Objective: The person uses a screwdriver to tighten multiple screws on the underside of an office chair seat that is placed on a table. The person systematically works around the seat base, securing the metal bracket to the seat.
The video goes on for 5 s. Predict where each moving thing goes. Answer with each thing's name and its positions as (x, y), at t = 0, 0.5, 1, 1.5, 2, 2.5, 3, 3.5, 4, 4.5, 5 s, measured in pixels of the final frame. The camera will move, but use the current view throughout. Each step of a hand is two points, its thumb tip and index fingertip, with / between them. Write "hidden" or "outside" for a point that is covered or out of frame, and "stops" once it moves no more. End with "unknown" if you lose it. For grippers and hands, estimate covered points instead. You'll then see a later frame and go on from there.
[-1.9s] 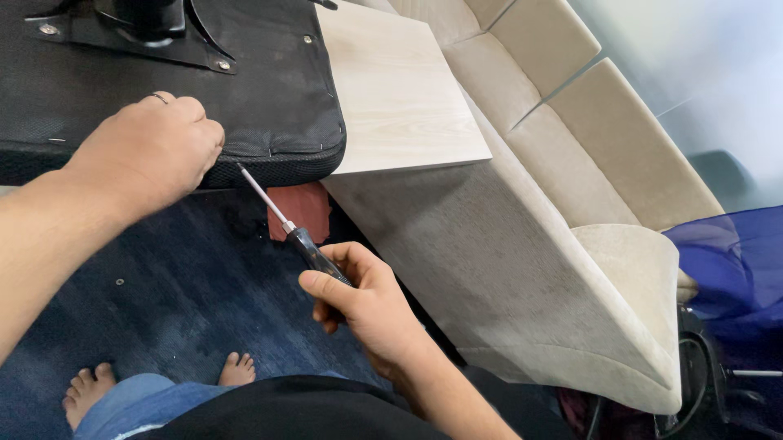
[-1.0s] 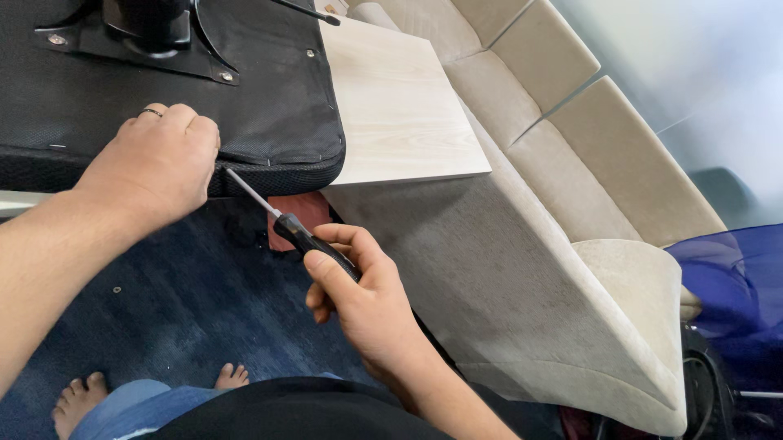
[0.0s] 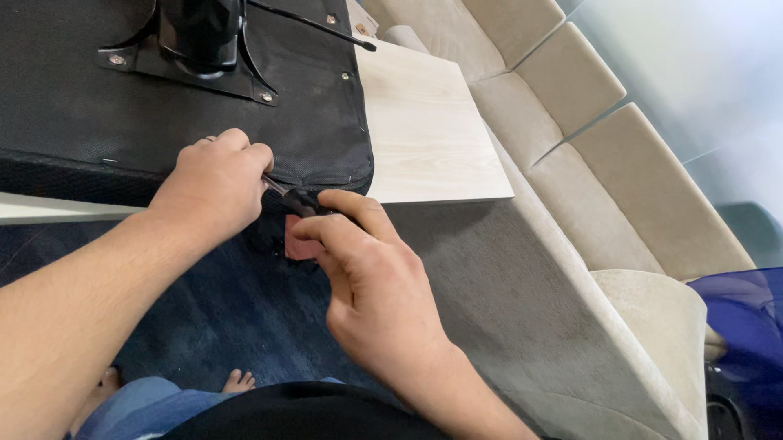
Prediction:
black-handled screwdriver: (301, 203) (293, 180) (274, 191) (300, 166) (297, 163) (293, 177) (281, 188) (298, 157) (295, 159) (307, 156) (306, 147)
left hand: (263, 184)/(261, 170) (257, 177)/(261, 169) (253, 179)/(258, 170) (255, 174)/(261, 168) (258, 175)/(258, 167) (259, 177)/(259, 165) (258, 183)/(258, 166) (262, 180)/(261, 161) (259, 179)/(262, 160) (276, 180)/(279, 149) (307, 163)/(309, 145)
right hand: (324, 248)/(298, 219) (294, 197)/(284, 159) (277, 202)/(270, 172) (307, 178)/(333, 155) (307, 180)/(315, 148) (324, 215)/(291, 163) (305, 225)/(259, 176) (314, 169)/(294, 136) (312, 190)/(279, 142) (299, 164)/(325, 115) (324, 164)/(316, 117)

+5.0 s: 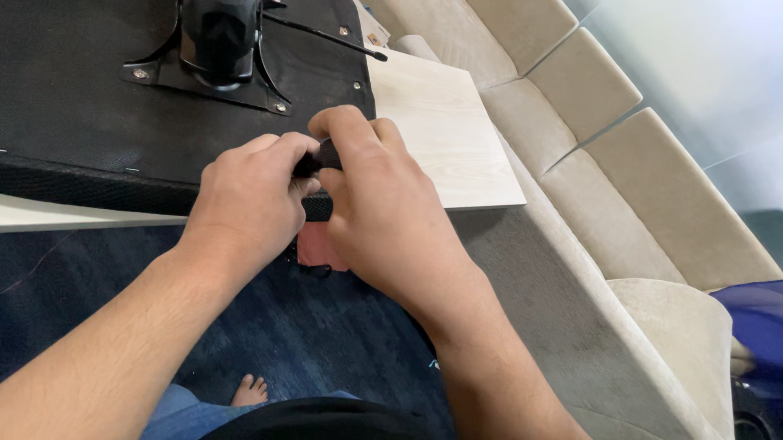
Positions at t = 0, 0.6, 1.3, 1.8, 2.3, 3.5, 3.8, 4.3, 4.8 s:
black-handled screwdriver: (311, 160) (312, 155) (301, 144) (304, 143) (304, 136) (310, 147) (307, 143) (304, 144) (295, 152)
left hand: (313, 175)/(314, 157) (313, 169)/(312, 150) (299, 165)/(302, 159) (288, 173)/(296, 143) (307, 156)/(303, 146) (313, 164)/(317, 143) (311, 163)/(315, 139) (308, 172)/(315, 148) (308, 171)/(307, 154)
right hand: (329, 178)/(320, 131) (330, 165)/(323, 135) (296, 152)/(307, 128) (304, 161)/(291, 96) (302, 137)/(297, 113) (331, 158)/(316, 116) (327, 158)/(312, 116) (307, 137)/(323, 119) (299, 128)/(326, 120)

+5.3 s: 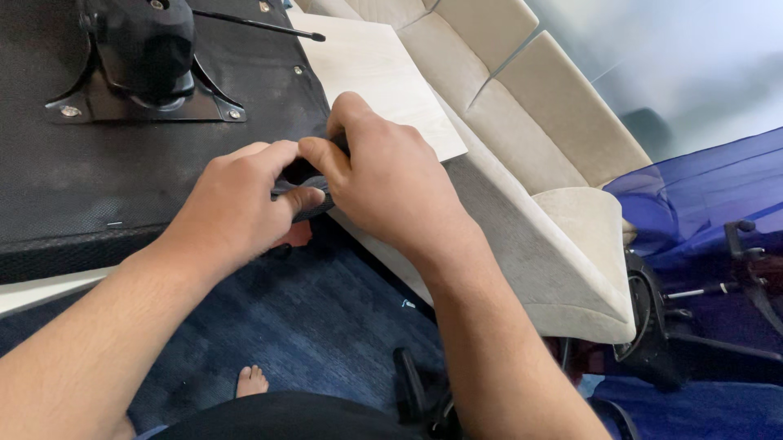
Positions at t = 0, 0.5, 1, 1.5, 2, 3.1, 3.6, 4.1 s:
black-handled screwdriver: (300, 169) (300, 172) (309, 163) (308, 172) (312, 175) (330, 165) (324, 162) (312, 169)
left hand: (316, 191)/(303, 165) (298, 189)/(308, 167) (297, 194)/(304, 159) (296, 206)/(298, 168) (311, 193)/(311, 166) (316, 183)/(326, 166) (311, 183)/(309, 175) (296, 186)/(288, 191)
right hand: (310, 149)/(339, 143) (308, 153)/(338, 155) (306, 168)/(319, 144) (311, 189)/(309, 144) (318, 186)/(318, 149) (329, 168)/(358, 142) (325, 163)/(337, 132) (310, 152)/(336, 135)

